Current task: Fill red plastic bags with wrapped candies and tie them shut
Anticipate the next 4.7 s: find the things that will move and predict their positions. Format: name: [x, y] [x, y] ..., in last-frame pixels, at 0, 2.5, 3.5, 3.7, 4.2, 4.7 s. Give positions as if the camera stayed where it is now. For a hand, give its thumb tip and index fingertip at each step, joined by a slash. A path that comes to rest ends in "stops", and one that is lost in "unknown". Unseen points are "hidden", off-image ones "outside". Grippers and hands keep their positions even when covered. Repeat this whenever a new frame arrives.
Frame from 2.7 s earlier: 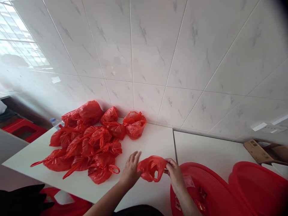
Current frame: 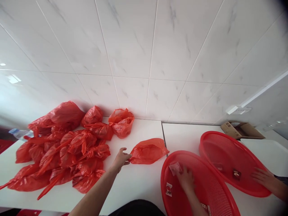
red plastic bag: [148, 151] [147, 150] [146, 147] [148, 150] [148, 181] [148, 178]
handful of wrapped candies: [177, 170] [145, 152] [144, 147] hidden hidden hidden
red and white wrapped candy: [169, 190] [170, 182] hidden hidden hidden hidden
left hand: [132, 154]/[127, 150] [133, 154]/[131, 156] [129, 145]/[128, 147] [137, 150]/[138, 152] [144, 166]/[144, 161] [140, 164]/[143, 164]
right hand: [176, 169]/[183, 165] [172, 183]/[169, 185] [166, 148]/[167, 152] [166, 142]/[164, 145] [144, 156]/[146, 167] [149, 155]/[147, 166]

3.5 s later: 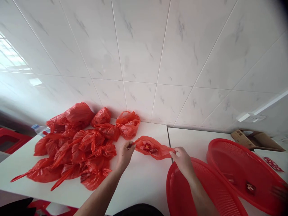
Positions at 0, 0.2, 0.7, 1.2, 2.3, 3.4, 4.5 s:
red plastic bag: [152, 148] [154, 151] [154, 182] [154, 179] [145, 165] [147, 164] [147, 163]
left hand: [136, 145]/[135, 147] [144, 150]/[145, 152] [151, 166]/[151, 161] [146, 165]/[149, 165] [140, 164]/[141, 164] [143, 166]/[144, 167] [142, 151]/[145, 151]
right hand: [171, 151]/[173, 155] [173, 144]/[170, 147] [150, 156]/[152, 168] [155, 156]/[153, 167] [147, 167]/[142, 160] [152, 163]/[151, 165] [150, 149]/[146, 147]

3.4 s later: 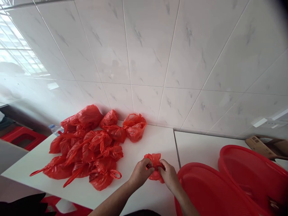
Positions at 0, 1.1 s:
left hand: [151, 169]/[152, 170] [149, 153]/[152, 154]
right hand: [159, 166]/[158, 169] [158, 152]/[154, 150]

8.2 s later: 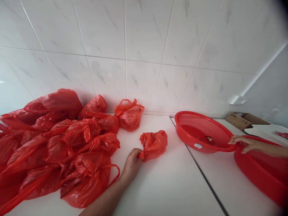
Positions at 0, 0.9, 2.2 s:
red plastic bag: [153, 145] [146, 138] [149, 137]
left hand: [142, 156]/[144, 157] [136, 138]/[135, 140] [131, 127]/[137, 126]

